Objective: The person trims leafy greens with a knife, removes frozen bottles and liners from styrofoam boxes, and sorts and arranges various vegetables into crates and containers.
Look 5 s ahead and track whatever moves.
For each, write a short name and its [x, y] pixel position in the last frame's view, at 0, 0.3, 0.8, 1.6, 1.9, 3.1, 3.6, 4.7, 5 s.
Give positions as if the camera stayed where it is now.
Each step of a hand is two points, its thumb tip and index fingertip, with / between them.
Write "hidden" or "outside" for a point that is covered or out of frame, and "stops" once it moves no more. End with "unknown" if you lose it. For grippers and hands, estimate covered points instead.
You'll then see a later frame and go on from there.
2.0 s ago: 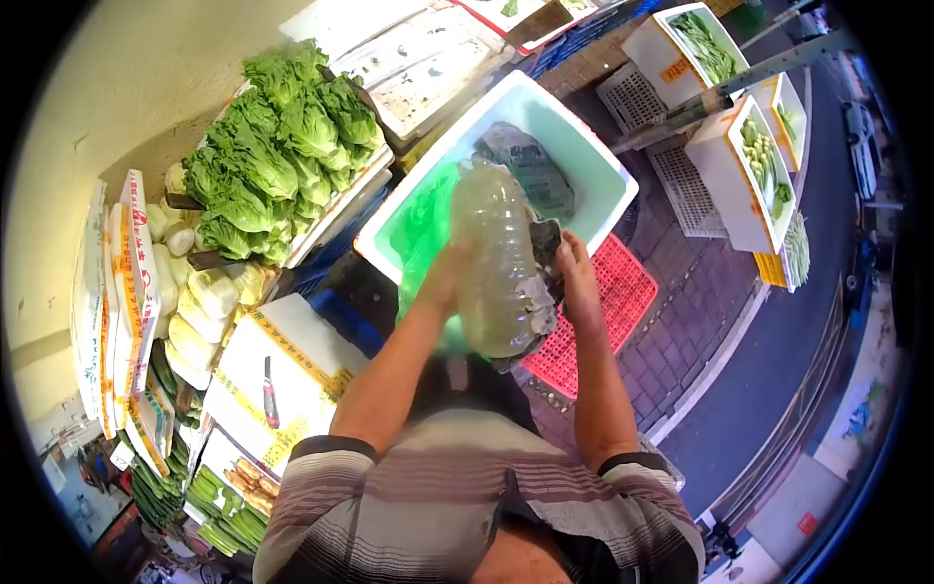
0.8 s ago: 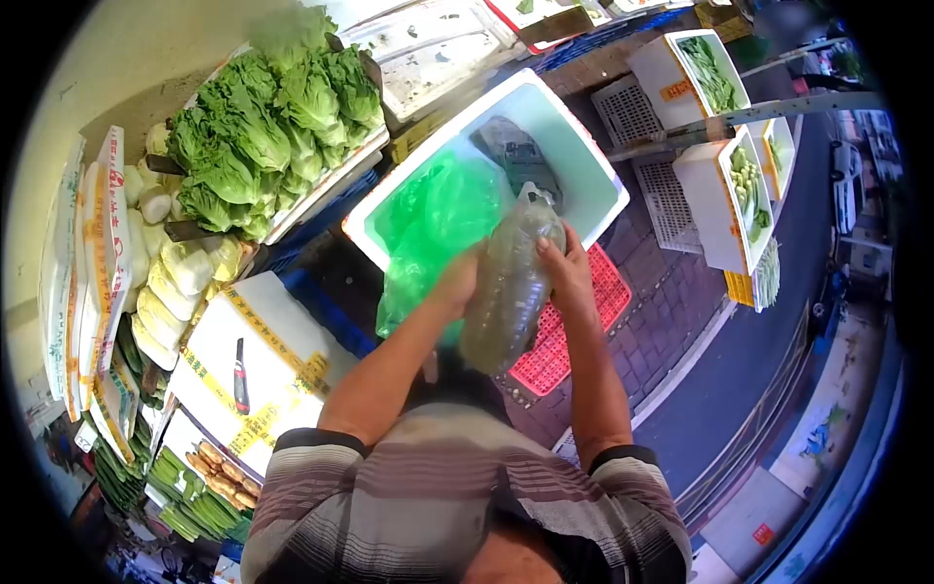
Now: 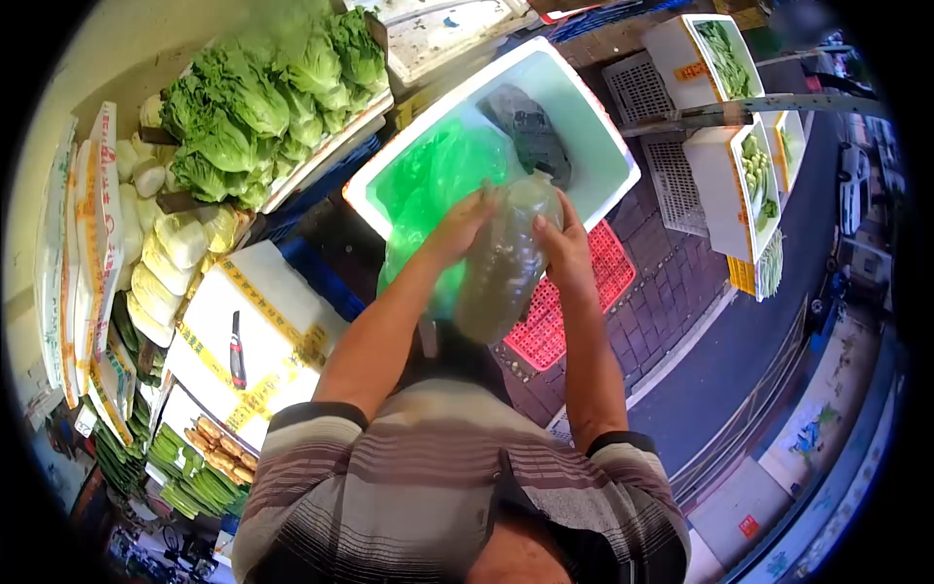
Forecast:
clear plastic ice bottle: [508, 260] [509, 252] [496, 246] [508, 219] [511, 202] [433, 195] stops
yellowish plastic ice bottle: [531, 134] [531, 134] [531, 134] [531, 134] [531, 134] [526, 130] [528, 126] [507, 235] [517, 246]
dark wet newspaper: hidden hidden [472, 219] [449, 288] [435, 296] [269, 406] [273, 388] stops
grey printed newspaper sheet: [527, 128] [527, 128] [527, 128] [527, 128] [527, 128] [521, 123] [522, 120] [518, 169] [530, 160]
left hand: [488, 190]/[510, 201] [485, 206]/[501, 217] [490, 233]/[496, 223] [458, 240]/[451, 231] [424, 246]/[422, 236] [239, 397]/[238, 406] [249, 411]/[245, 434] [500, 200]/[509, 193] [518, 212]/[527, 201]
right hand: [540, 217]/[546, 189] [557, 205]/[552, 185] [537, 196]/[532, 193] [532, 194]/[544, 193] [534, 185]/[559, 182] [530, 161]/[556, 143] [530, 157]/[553, 134] [585, 228]/[574, 229] [572, 233]/[596, 198]

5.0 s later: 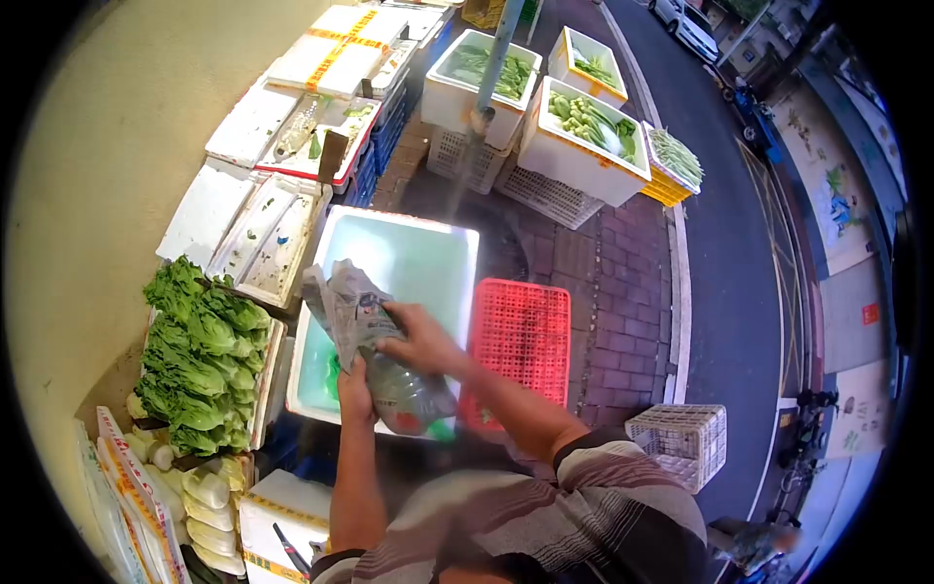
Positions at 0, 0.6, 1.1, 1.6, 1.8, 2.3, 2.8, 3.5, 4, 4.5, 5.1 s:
yellowish plastic ice bottle: [391, 371] [400, 377] [399, 391] [403, 402] [421, 404] [385, 371] [387, 359] [372, 358] [376, 346] [391, 332] [394, 340]
grey printed newspaper sheet: [353, 312] [365, 300] [366, 306] [357, 328] [373, 336] [421, 389] [324, 340] [315, 364] [318, 376] [322, 375] [319, 390]
left hand: [356, 355]/[365, 341] [360, 365]/[382, 363] [365, 378]/[385, 369] [381, 383]/[388, 371] [392, 386]/[403, 379] [345, 360]/[370, 352] [352, 361]/[368, 360] [340, 367]/[356, 357] [359, 381]/[352, 376] [376, 392]/[352, 381] [352, 408]/[348, 397]
right hand: [383, 344]/[391, 306] [415, 328]/[408, 331] [403, 308]/[396, 314] [372, 328]/[378, 312] [385, 318]/[393, 321] [413, 341]/[399, 348] [396, 349]/[391, 345] [383, 344]/[389, 325] [379, 322]/[384, 320] [390, 311]/[398, 310] [402, 314]/[406, 319]

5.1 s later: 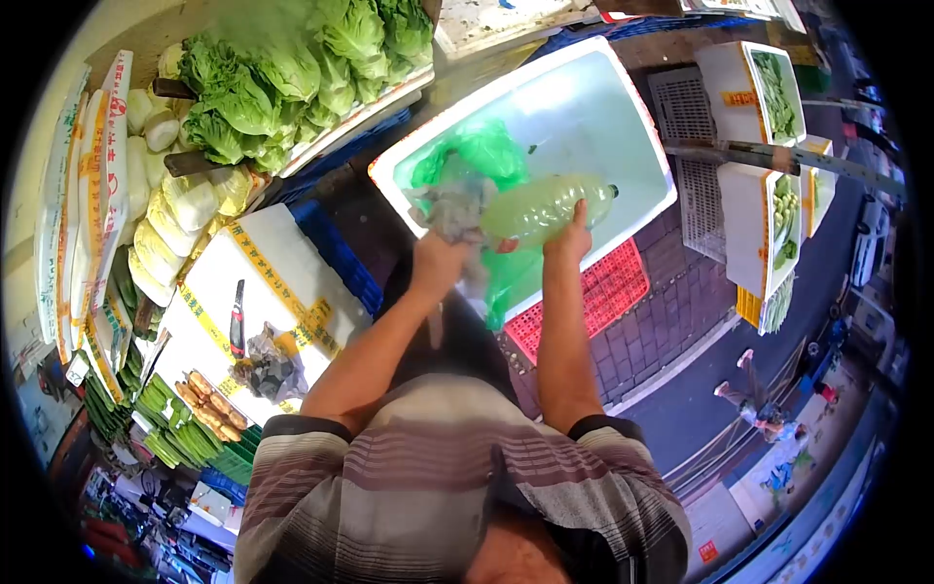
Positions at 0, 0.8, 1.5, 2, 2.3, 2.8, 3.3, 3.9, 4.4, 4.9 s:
yellowish plastic ice bottle: [546, 209] [526, 201] [507, 191] stops
dark wet newspaper: [270, 368] [270, 368] [270, 368] [270, 368] [270, 368] [269, 361] [287, 350] [304, 398] [321, 419] [342, 402]
grey printed newspaper sheet: [455, 206] [389, 217] [379, 220] [390, 321] [330, 378] [251, 386] [281, 372] [305, 424] [325, 442] [338, 424]
large open foam box with orange-taped rim: [525, 175] [525, 175] [525, 175] [525, 175] [525, 175] [525, 175] [525, 175] [525, 175] [525, 175] [534, 194]
left hand: [462, 246]/[466, 230] [422, 259]/[423, 247] [401, 278]/[402, 262] [403, 360]/[377, 336] [325, 396]/[295, 385] [259, 383]/[241, 394] [280, 388]/[270, 387] [294, 453]/[283, 427] [318, 448]/[314, 435] [331, 430]/[332, 418]
right hand: [585, 202]/[574, 203] [546, 173]/[554, 178] [474, 249]/[484, 242] [416, 284]/[404, 278] [346, 359]/[336, 353] [337, 332]/[337, 320] [268, 352]/[266, 333] [278, 398]/[277, 394] [349, 286]/[356, 249] [451, 279]/[468, 245]

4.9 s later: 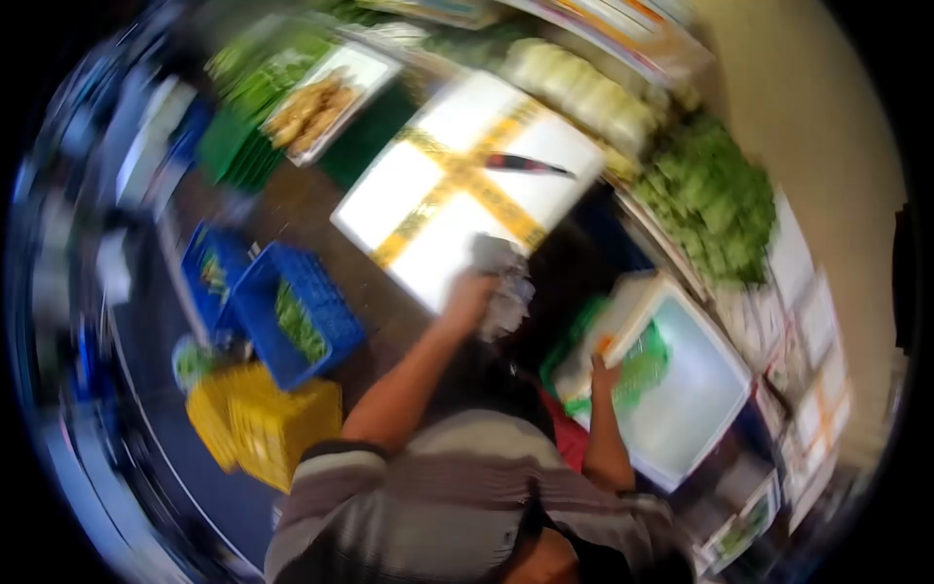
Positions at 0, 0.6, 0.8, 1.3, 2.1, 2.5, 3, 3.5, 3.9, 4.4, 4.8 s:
clear plastic ice bottle: [635, 331] [635, 331] [635, 331] [635, 331] [609, 349] [578, 281] [257, 178] [178, 222] [166, 207] [160, 171] [157, 161]
yellowish plastic ice bottle: [636, 375] [636, 375] [636, 375] [636, 375] [614, 397] [584, 374] [255, 215] [175, 209] [164, 189] [158, 154] [154, 150]
dark wet newspaper: [501, 285] [543, 315] [550, 313] [565, 303] [563, 308] [434, 239] [171, 248] [141, 283] [140, 257] [131, 208] [129, 193]
grey printed newspaper sheet: [501, 288] [553, 320] [559, 315] [576, 306] [561, 304] [393, 246] [156, 257] [132, 282] [131, 255] [124, 205] [123, 191]
green plastic bag: [628, 368] [628, 368] [628, 368] [628, 368] [569, 378] [470, 352] [217, 267] [155, 253] [144, 222] [140, 181] [137, 174]
large open foam box with orange-taped rim: [664, 383] [644, 378] [644, 378] [629, 379] [637, 400] [564, 378] [206, 197] [147, 195] [141, 176] [141, 141] [138, 138]
left hand: [492, 280]/[500, 280] [561, 312]/[558, 303] [565, 323]/[557, 309] [584, 341]/[562, 298] [560, 336]/[549, 313] [394, 292]/[393, 267] [164, 269]/[168, 265] [137, 272]/[139, 278] [136, 246]/[137, 252] [128, 197]/[127, 203] [126, 186]/[126, 191]
right hand: [594, 351]/[614, 353] [548, 360]/[561, 357] [555, 365]/[567, 357] [669, 445]/[682, 452] [696, 509]/[706, 512] [703, 537]/[734, 534] [281, 71]/[316, 6] [167, 93]/[174, 79] [150, 100]/[156, 88] [156, 80]/[161, 70] [152, 84]/[155, 76]

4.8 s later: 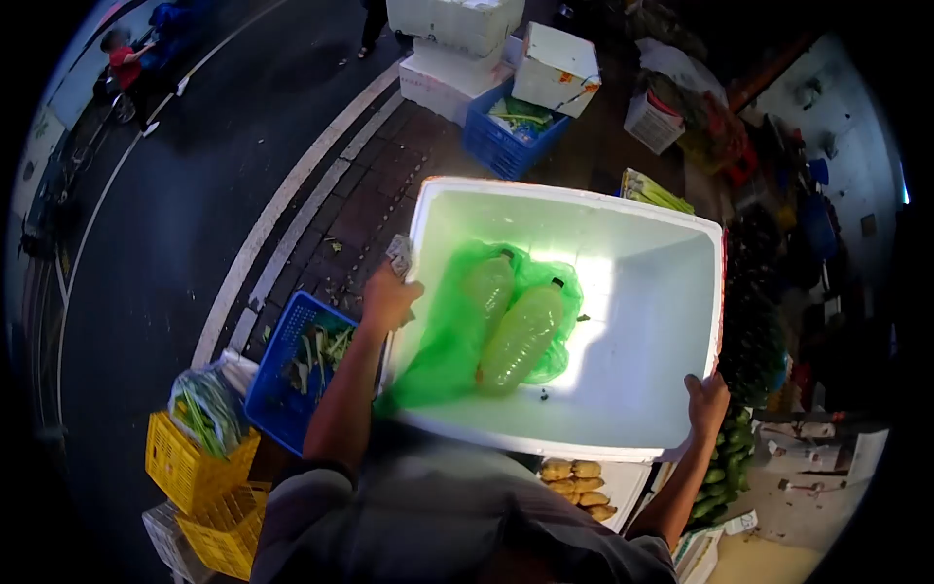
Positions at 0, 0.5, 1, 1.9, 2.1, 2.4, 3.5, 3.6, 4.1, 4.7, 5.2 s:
clear plastic ice bottle: [489, 286] [469, 183] [514, 137] [538, 105] [541, 115] [552, 113] hidden hidden hidden hidden hidden
yellowish plastic ice bottle: [521, 337] [491, 210] [533, 150] [543, 101] [548, 109] [557, 105] hidden hidden hidden hidden hidden
dark wet newspaper: [398, 254] [402, 200] [442, 168] [468, 176] [474, 178] [480, 180] [457, 127] [442, 121] [418, 104] [488, 43] [492, 59]
grey printed newspaper sheet: [398, 254] [402, 200] [442, 168] [468, 176] [474, 178] [480, 180] [457, 127] [442, 121] [418, 104] [488, 43] [492, 59]
green plastic bag: [458, 336] [439, 244] [479, 190] [518, 166] [532, 163] [545, 155] hidden hidden hidden [519, 94] [519, 94]
large open foam box with orange-taped rim: [559, 318] [519, 170] [559, 116] [564, 67] [566, 82] [567, 81] [550, 17] [548, 24] [535, 16] outside [556, 3]
foam box with ribbed, tape-covered bottom: [455, 20] [455, 20] [455, 20] [455, 20] [455, 20] [455, 20] [455, 20] [466, 20] [467, 19] [473, 6] [478, 19]
left hand: [415, 285]/[401, 264] [407, 152]/[396, 144] [471, 107]/[459, 100] [517, 95]/[509, 102] [507, 93]/[504, 105] [491, 91]/[488, 101] [487, 38]/[484, 42] [482, 28]/[478, 32] [464, 12]/[461, 16] outside [515, 20]/[512, 18]
right hand: [691, 380]/[706, 375] [664, 259]/[678, 257] [663, 185]/[682, 176] [638, 87]/[654, 84] [636, 74]/[645, 74] [629, 70]/[641, 74] [515, 1]/[518, 8] [505, 3]/[508, 9] [488, 14]/[490, 19] [531, 8]/[538, 5] [571, 35]/[597, 33]

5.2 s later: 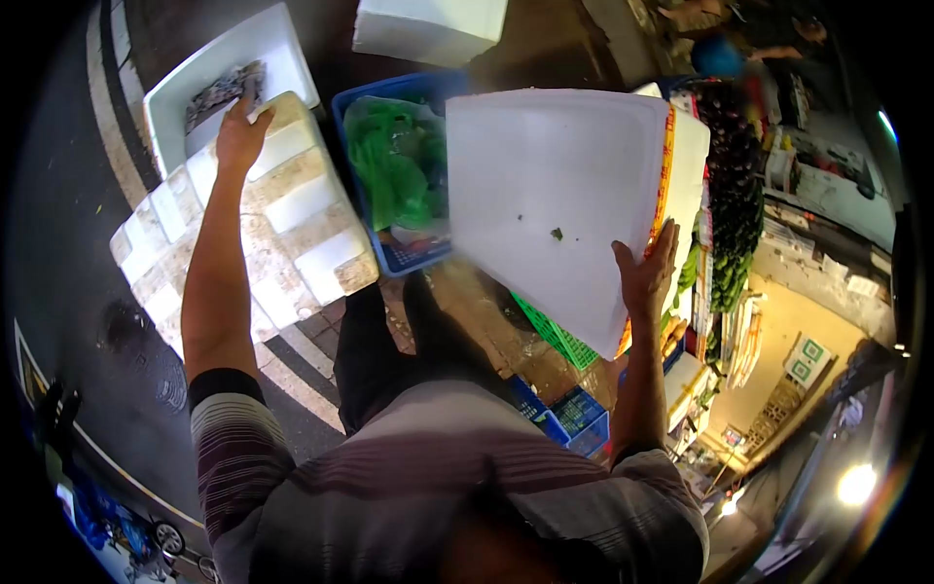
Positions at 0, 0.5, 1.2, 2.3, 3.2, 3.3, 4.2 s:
large open foam box with orange-taped rim: [572, 212] [600, 224] [602, 214] outside [240, 41] stops
foam box with ribbed, tape-covered bottom: [248, 234] [275, 242] [237, 281] [191, 255] [212, 267] [209, 266] [234, 236]
left hand: [270, 111]/[244, 101] [311, 157]/[281, 135] [295, 207]/[262, 185] [220, 253]/[201, 223] [232, 254]/[208, 225] [234, 253]/[208, 223] [398, 266]/[374, 203]
right hand: [617, 246]/[672, 222] [641, 298]/[689, 274] [677, 314]/[700, 302] [370, 1]/[382, 8] [313, 161]/[311, 177] [310, 162]/[307, 176] [402, 126]/[361, 143]

